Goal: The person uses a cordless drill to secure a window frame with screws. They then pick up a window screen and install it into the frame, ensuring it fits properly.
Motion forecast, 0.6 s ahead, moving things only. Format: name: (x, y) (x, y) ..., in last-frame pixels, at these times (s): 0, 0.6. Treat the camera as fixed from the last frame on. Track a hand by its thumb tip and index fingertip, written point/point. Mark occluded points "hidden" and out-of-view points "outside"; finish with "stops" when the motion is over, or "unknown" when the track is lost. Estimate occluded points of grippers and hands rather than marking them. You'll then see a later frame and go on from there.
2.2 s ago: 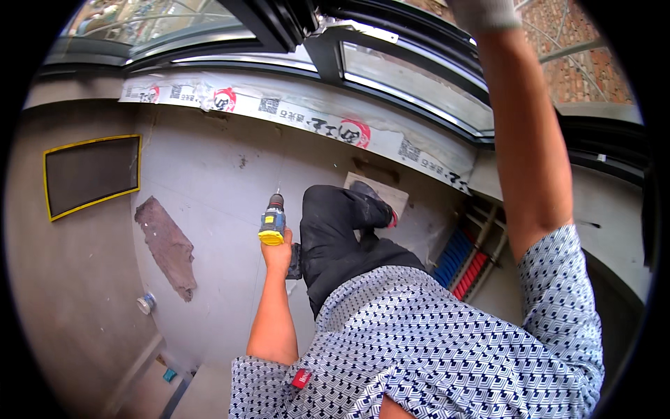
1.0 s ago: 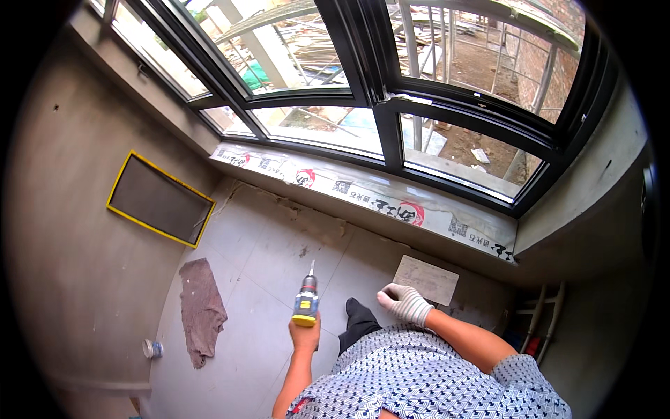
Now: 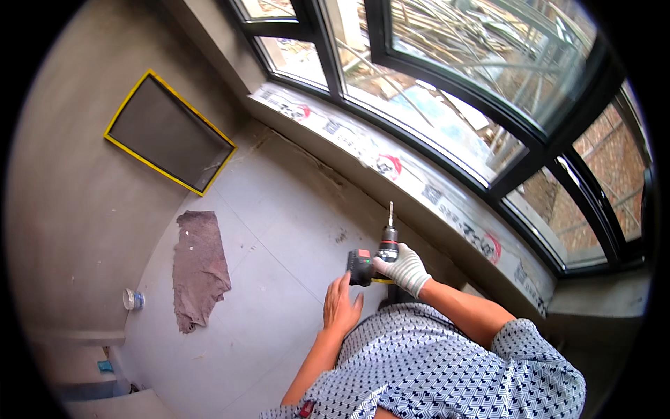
yellow and black cordless drill: (381, 256) (318, 175)
left hand: (361, 296)/(348, 272) (317, 236)/(300, 229)
right hand: (374, 261)/(391, 257) (311, 183)/(327, 179)

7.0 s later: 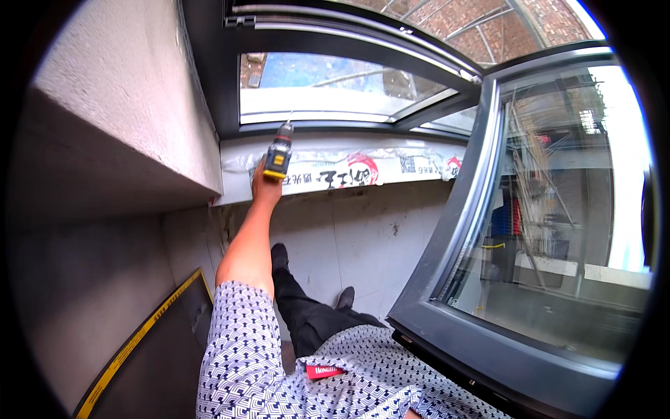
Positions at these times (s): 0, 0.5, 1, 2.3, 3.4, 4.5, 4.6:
yellow and black cordless drill: (277, 158) (280, 185) stops
left hand: (281, 173)/(273, 156) (285, 223)/(274, 217) (303, 273)/(296, 269) (408, 253)/(400, 253) (579, 286)/(578, 282) (573, 258)/(574, 255) (572, 260)/(573, 257)

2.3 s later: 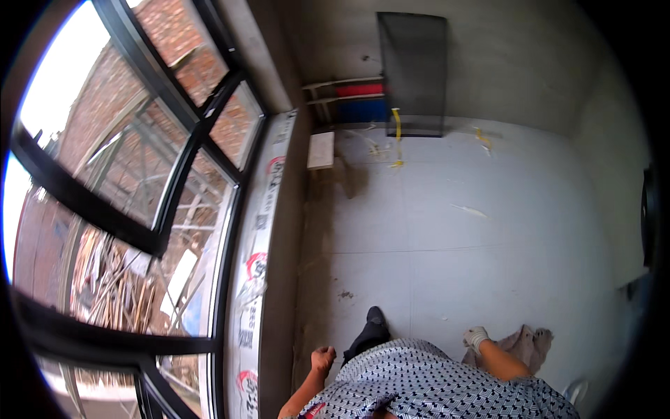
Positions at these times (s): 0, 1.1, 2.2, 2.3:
left hand: (332, 348)/(334, 351) outside outside outside
right hand: (463, 330)/(462, 336) (452, 160)/(451, 166) (428, 53)/(430, 54) (423, 42)/(424, 41)

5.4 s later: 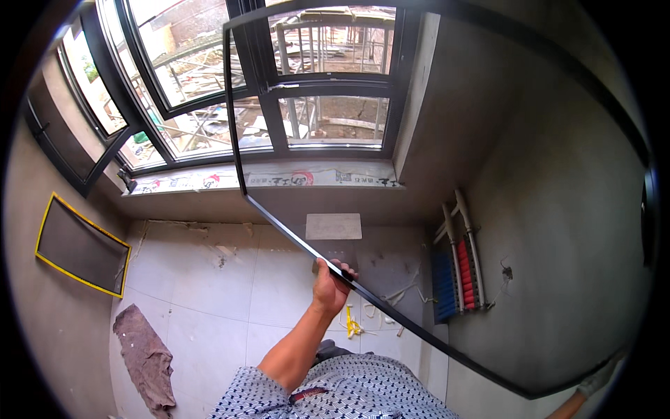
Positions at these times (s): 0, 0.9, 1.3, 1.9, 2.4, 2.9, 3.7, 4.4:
large dark-framed mesh window screen: (429, 178) (416, 102) (378, 71) (343, 47) (338, 39) (331, 41) (322, 36) outside
left hand: (317, 258)/(337, 263) (294, 89)/(301, 103) (265, 41)/(273, 55) outside/(247, 8) outside/(246, 7) outside/(246, 6) outside/(252, 2) outside/(257, 4)

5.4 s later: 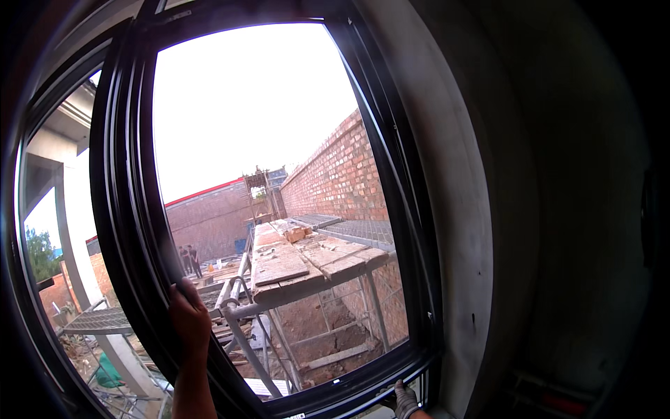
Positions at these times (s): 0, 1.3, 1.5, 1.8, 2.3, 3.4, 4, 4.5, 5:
large dark-framed mesh window screen: (283, 220) (275, 228) (274, 228) (275, 226) (283, 222) (273, 225) (272, 229) (270, 226) (281, 221)
left hand: (188, 282)/(187, 289) (193, 284)/(172, 263) (191, 280)/(170, 257) (191, 275)/(172, 251) (188, 274)/(171, 251) (242, 243)/(226, 214) (254, 224)/(235, 194) (250, 223)/(233, 192) (242, 224)/(227, 195)
right hand: (398, 379)/(391, 383) (384, 389)/(382, 391) (381, 388)/(381, 388) (382, 384)/(379, 385) (382, 387)/(379, 386) (382, 383)/(374, 388) (383, 385)/(378, 386) (380, 386)/(376, 387) (374, 389)/(370, 391)

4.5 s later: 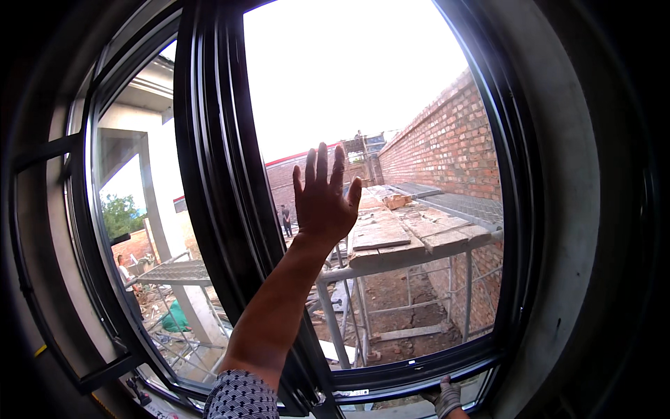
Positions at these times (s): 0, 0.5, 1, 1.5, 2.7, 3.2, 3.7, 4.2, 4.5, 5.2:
large dark-framed mesh window screen: (375, 189) (387, 183) (387, 180) (389, 180) (388, 271) (373, 289) (399, 302) (386, 300) (396, 297) (412, 302)
right hand: (446, 374)/(441, 375) (439, 376)/(435, 377) (440, 376)/(434, 377) (440, 374)/(430, 378) (432, 361)/(424, 370) (432, 356)/(426, 362) (432, 355)/(425, 366) (428, 355)/(420, 368) stops

